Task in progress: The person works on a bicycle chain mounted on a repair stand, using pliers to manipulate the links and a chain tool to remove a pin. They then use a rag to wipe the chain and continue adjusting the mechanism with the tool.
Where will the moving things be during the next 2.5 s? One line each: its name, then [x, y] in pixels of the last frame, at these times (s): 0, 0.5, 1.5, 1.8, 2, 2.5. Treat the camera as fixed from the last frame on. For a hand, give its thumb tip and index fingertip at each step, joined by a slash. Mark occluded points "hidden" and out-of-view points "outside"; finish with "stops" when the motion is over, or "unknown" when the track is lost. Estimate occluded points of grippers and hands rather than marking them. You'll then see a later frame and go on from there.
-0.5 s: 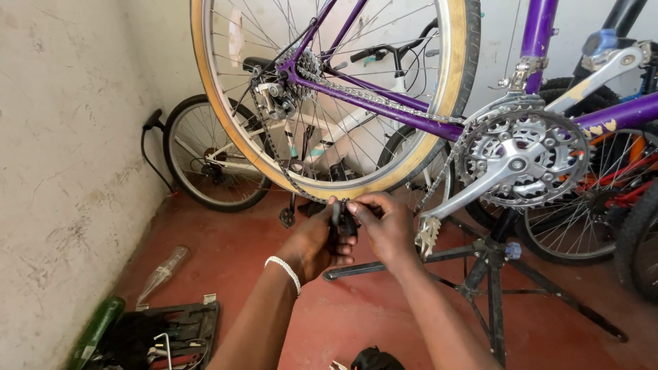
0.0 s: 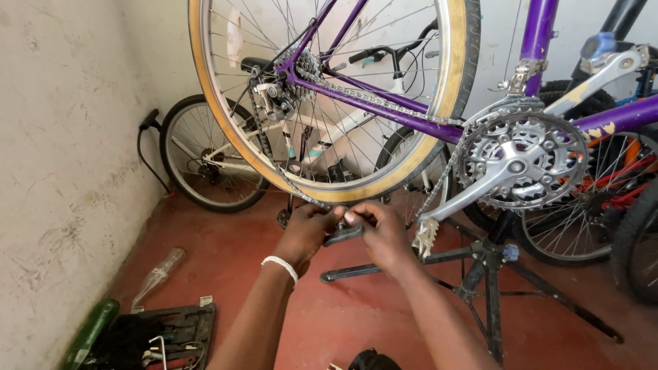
metal chain tool: [342, 232] [326, 243] [330, 237] [323, 239] stops
silver bicycle chain: [318, 203] [327, 199] [340, 204] stops
left hand: [346, 206]/[336, 214] [338, 203]/[339, 223] [337, 191]/[339, 196] [330, 192]/[335, 194] [333, 190]/[339, 193] [330, 194]/[336, 200]
right hand: [352, 215]/[349, 216] [357, 206]/[355, 210] [349, 211]/[347, 210] [349, 213]/[346, 202] [348, 213]/[347, 201] [351, 209]/[351, 202]

